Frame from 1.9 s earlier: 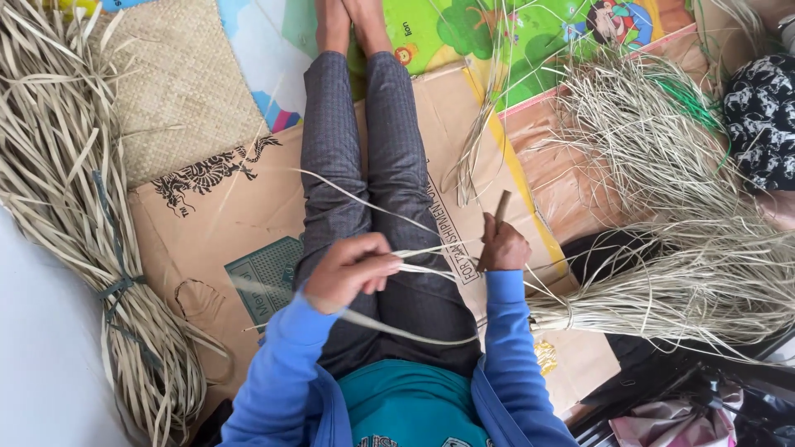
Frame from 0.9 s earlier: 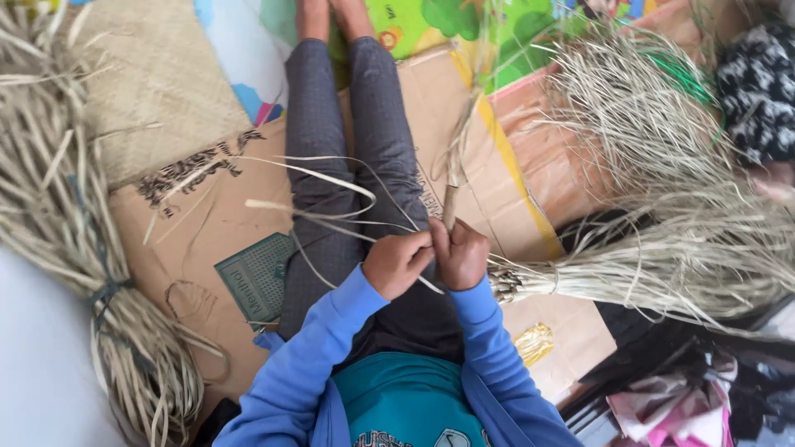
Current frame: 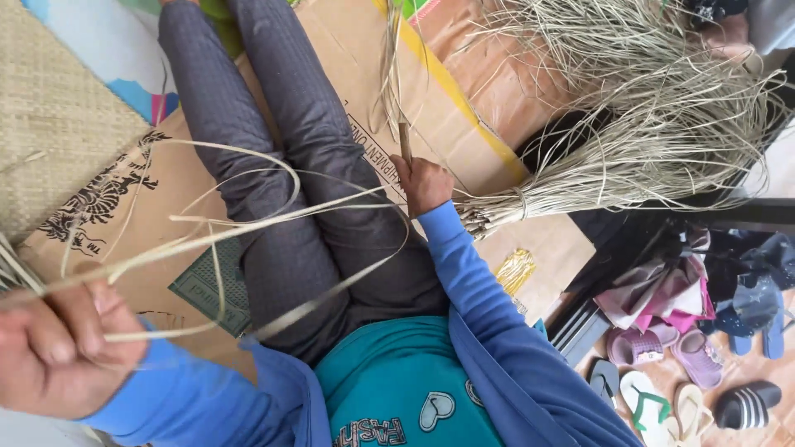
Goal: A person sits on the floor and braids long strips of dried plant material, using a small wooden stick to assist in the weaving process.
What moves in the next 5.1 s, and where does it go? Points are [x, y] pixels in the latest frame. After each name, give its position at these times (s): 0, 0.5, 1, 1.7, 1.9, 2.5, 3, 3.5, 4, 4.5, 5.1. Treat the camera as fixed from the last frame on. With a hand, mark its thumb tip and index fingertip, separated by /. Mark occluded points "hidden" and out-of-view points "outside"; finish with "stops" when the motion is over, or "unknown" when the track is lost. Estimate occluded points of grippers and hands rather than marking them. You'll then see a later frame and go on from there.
small wooden stick: [407, 165] [367, 186] [365, 185] [389, 165] [399, 158] [375, 181] [394, 160] [403, 169] [370, 178] [373, 167] [449, 155]
split dried leaf strip: [280, 217] [251, 193] [286, 187] [281, 187] [291, 188] [276, 195] [293, 185] [266, 202] [271, 201] [275, 209] [278, 199]
left hand: [8, 326]/[23, 335] [340, 207]/[337, 194] [362, 222]/[357, 230] [349, 214]/[353, 244] [358, 253]/[375, 281] [363, 212]/[362, 218] [334, 244]/[332, 248] unknown
right hand: [395, 155]/[416, 175] [351, 191]/[378, 206] [354, 190]/[374, 209] [370, 175]/[396, 196] [385, 167]/[404, 194] [359, 188]/[389, 206] [378, 163]/[400, 182] [388, 161]/[406, 183] [353, 186]/[381, 199] [356, 171]/[381, 185] [437, 148]/[446, 167]

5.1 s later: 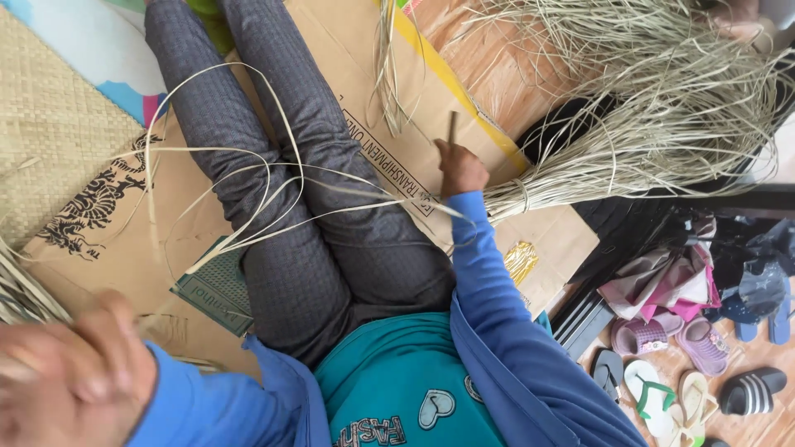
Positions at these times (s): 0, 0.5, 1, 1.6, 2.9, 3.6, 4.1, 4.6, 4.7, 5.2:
small wooden stick: [450, 147] [499, 213] [534, 163] [573, 300] [339, 205] [328, 213] [370, 180] [390, 181] [387, 182] [365, 209]
split dried leaf strip: [273, 199] [280, 207] [280, 207] [284, 183] [299, 184] [319, 191] [350, 222] [328, 214] [344, 214] [344, 220]
left hand: [43, 369]/[64, 364] outside [216, 219]/[217, 206] [290, 229]/[288, 227] [322, 233]/[306, 206] [326, 230]/[321, 224] [319, 266]/[302, 296] [203, 255]/[198, 220] [298, 238]/[291, 201] [365, 230]/[359, 248]
right hand: [438, 139]/[447, 158] [474, 181]/[488, 186] [546, 146]/[525, 149] [590, 301]/[548, 279] [322, 208]/[330, 215] [302, 215]/[335, 217] [351, 178]/[382, 193] [374, 176]/[393, 194] [369, 182]/[395, 200] [353, 205]/[378, 221]

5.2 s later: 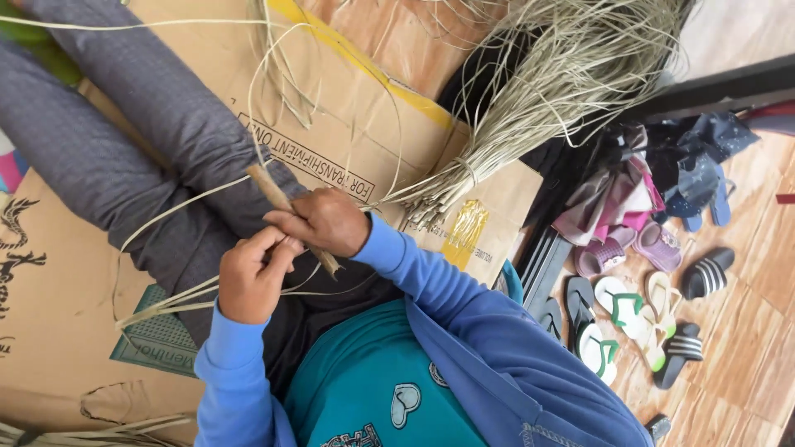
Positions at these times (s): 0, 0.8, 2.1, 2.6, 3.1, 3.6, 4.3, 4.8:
small wooden stick: [291, 217] [323, 178] [317, 164] [295, 179] [281, 187] [319, 149] [414, 138] [459, 154]
split dried leaf strip: [267, 236] [268, 232] [246, 229] [244, 244] [253, 217] [261, 242] [240, 242] [247, 240]
left hand: [297, 239]/[297, 259] outside [82, 393]/[98, 401] [229, 220]/[215, 198] [290, 228]/[287, 240] [200, 336]/[202, 328] [225, 259]/[234, 262] [263, 234]/[269, 235]
right hand: [274, 218]/[310, 225] [305, 176]/[331, 186] [300, 165]/[324, 173] [277, 191]/[314, 202] [262, 197]/[299, 203] [300, 146]/[324, 161] [403, 128]/[414, 146] [444, 164]/[463, 176]

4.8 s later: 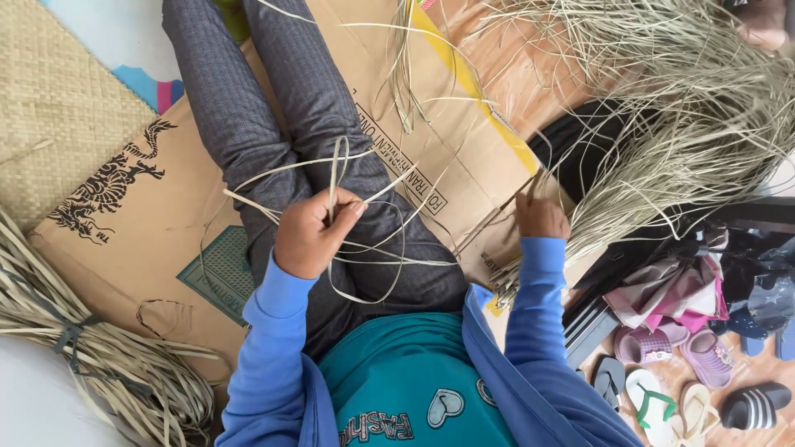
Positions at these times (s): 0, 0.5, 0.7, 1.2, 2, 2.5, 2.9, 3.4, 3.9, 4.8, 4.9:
small wooden stick: [534, 192] [390, 177] [399, 164] [406, 164] [413, 156] [474, 129] [406, 191] [663, 167] [417, 326] [380, 261] [393, 218]
split dried leaf strip: [342, 209] [360, 204] [353, 211] [325, 229] [358, 208] [343, 211] [342, 221] [313, 240] [392, 252] [234, 136] [254, 134]
left hand: [357, 208]/[361, 210] [374, 223]/[376, 229] [359, 235]/[363, 241] [253, 181]/[266, 160] [384, 218]/[377, 234] [357, 226]/[355, 247] [385, 226]/[383, 230] [218, 224]/[235, 196] [355, 264]/[361, 259] [276, 171]/[281, 165] [308, 184]/[314, 178]
right hand: [517, 197]/[529, 214] [373, 183]/[400, 204] [384, 167]/[411, 186] [386, 163]/[414, 191] [394, 152]/[420, 172] [459, 115]/[474, 144] [384, 191]/[393, 202] [688, 158]/[659, 135] [407, 364]/[403, 359] [371, 269]/[369, 282] [384, 203]/[385, 233]

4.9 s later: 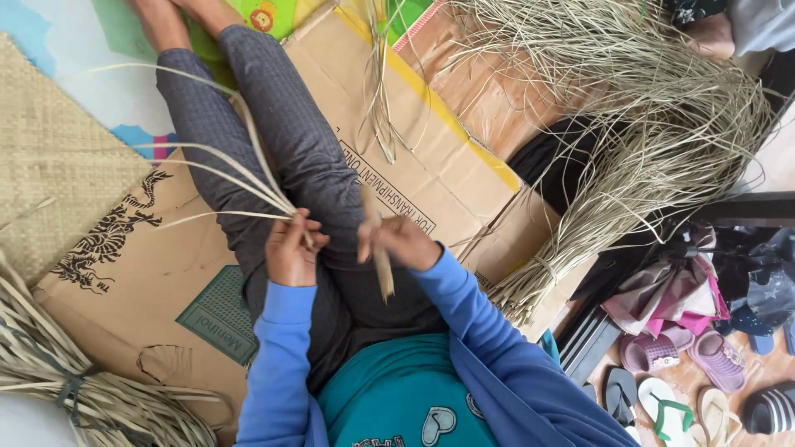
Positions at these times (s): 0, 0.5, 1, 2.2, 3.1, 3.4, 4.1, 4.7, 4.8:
small wooden stick: [378, 243] [393, 176] [399, 143] [305, 231] [350, 194] [320, 220] [329, 205] [328, 213] [323, 216]
split dried leaf strip: [242, 174] [265, 155] [240, 137] [279, 171] [173, 262] [259, 189] [261, 203] [217, 210] [251, 193]
left hand: [296, 217]/[302, 211] [304, 218]/[308, 210] [296, 219]/[308, 218] [305, 253]/[310, 259] [28, 406]/[7, 405] [302, 235]/[299, 238] [298, 251]/[311, 258] [257, 230]/[251, 218] [301, 230]/[294, 233]
right hand: [367, 229]/[371, 258] [400, 150]/[381, 174] [403, 131]/[384, 153] [290, 234]/[317, 239] [334, 186]/[356, 204] [300, 221]/[331, 236] [306, 200]/[342, 214] [305, 209]/[337, 230] [301, 215]/[334, 231]

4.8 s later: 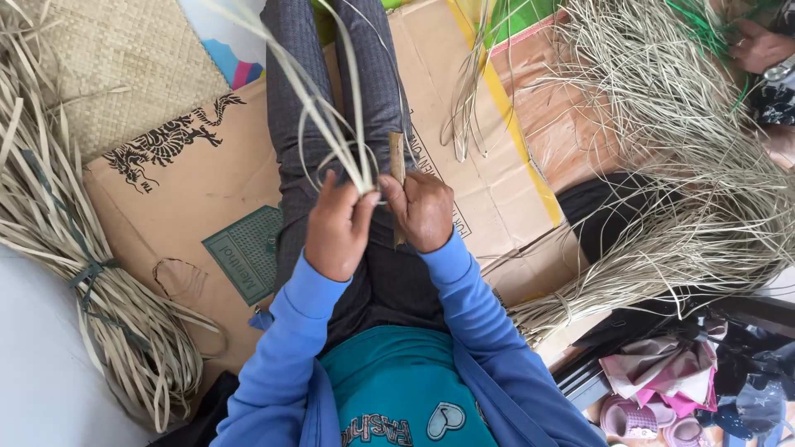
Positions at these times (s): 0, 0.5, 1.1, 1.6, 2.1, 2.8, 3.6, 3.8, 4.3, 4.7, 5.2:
small wooden stick: [397, 186] [399, 182] [417, 180] [406, 184] [426, 172] [447, 162] [423, 175] [478, 163] [438, 179] [406, 192] [395, 199]
split dried leaf strip: [342, 143] [360, 153] [287, 154] [361, 149] [310, 176] [185, 185] [382, 145] [379, 166] [387, 159] [369, 124] [346, 137]
left hand: [379, 192]/[370, 193] [389, 206]/[380, 222] [307, 169]/[313, 171] [392, 198]/[383, 215] [325, 229]/[330, 222] [160, 200]/[157, 177] [415, 204]/[393, 222] [412, 218]/[404, 237] [406, 223]/[396, 237] [396, 216]/[395, 221] [387, 221]/[387, 240]
right hand: [380, 179]/[401, 204] [377, 176]/[405, 198] [397, 170]/[414, 202] [383, 180]/[410, 202] [412, 160]/[431, 185] [435, 151]/[445, 175] [402, 165]/[427, 189] [464, 148]/[471, 176] [427, 169]/[410, 175] [388, 189]/[415, 205] [378, 185]/[407, 212]

